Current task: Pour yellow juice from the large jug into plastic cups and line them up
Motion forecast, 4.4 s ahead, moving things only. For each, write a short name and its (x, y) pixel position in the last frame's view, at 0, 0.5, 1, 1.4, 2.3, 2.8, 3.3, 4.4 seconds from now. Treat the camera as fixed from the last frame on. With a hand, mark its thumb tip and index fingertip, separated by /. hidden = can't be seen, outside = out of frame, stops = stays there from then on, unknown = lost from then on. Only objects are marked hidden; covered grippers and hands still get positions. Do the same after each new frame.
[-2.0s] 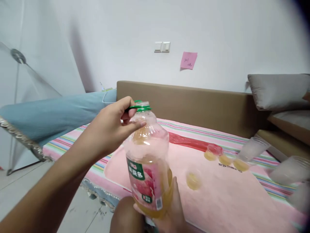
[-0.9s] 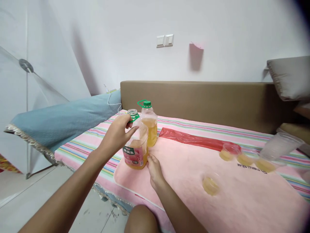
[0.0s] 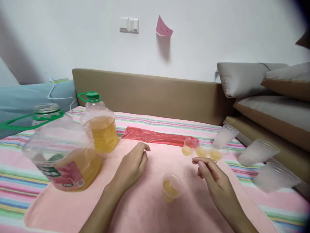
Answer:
plastic cup of yellow juice: (170, 188) (170, 188) (174, 188) (175, 189) (176, 146) stops
left hand: (146, 152)/(149, 154) (155, 165)/(155, 168) (156, 164)/(155, 169) (157, 166)/(156, 172) (156, 163)/(155, 171) (156, 163)/(155, 171) (161, 171)/(155, 180) (175, 195)/(163, 195)
right hand: (200, 162)/(194, 161) (183, 185)/(190, 170) (169, 193)/(180, 176) (171, 192)/(177, 176) (173, 144)/(181, 136) (173, 144)/(179, 135) (173, 145)/(176, 134) (173, 145)/(176, 132)

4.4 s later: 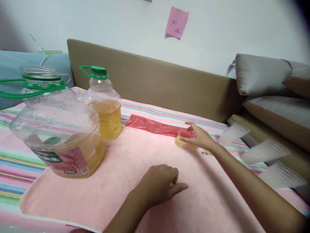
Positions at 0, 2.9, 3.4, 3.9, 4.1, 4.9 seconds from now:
stack of clear plastic cups: (281, 177) (280, 171) (280, 172) (263, 166) (220, 177) (199, 184)
right hand: (180, 137)/(185, 124) (269, 170)/(307, 178) (271, 170)/(303, 177) (255, 176)/(294, 169) (226, 188)/(245, 172) (216, 194)/(215, 183)

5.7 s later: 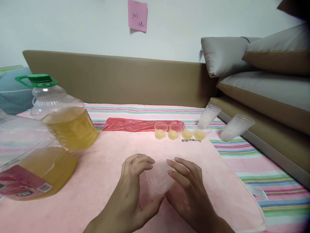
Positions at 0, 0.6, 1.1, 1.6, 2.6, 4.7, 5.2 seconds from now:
stack of clear plastic cups: (161, 177) (163, 177) (169, 169) (246, 140) (249, 149) stops
empty clear plastic cup: hidden (153, 178) (154, 175) (146, 170) (153, 172) (156, 172) (156, 172)
left hand: (156, 189)/(155, 168) (153, 189)/(153, 167) (152, 189)/(147, 163) (144, 180)/(139, 154) (153, 181)/(151, 157) unknown
right hand: (177, 182)/(168, 175) (178, 182)/(168, 175) (182, 176)/(175, 167) (237, 139)/(264, 134) (251, 141)/(274, 139) (194, 173)/(187, 162) (197, 169)/(188, 162)

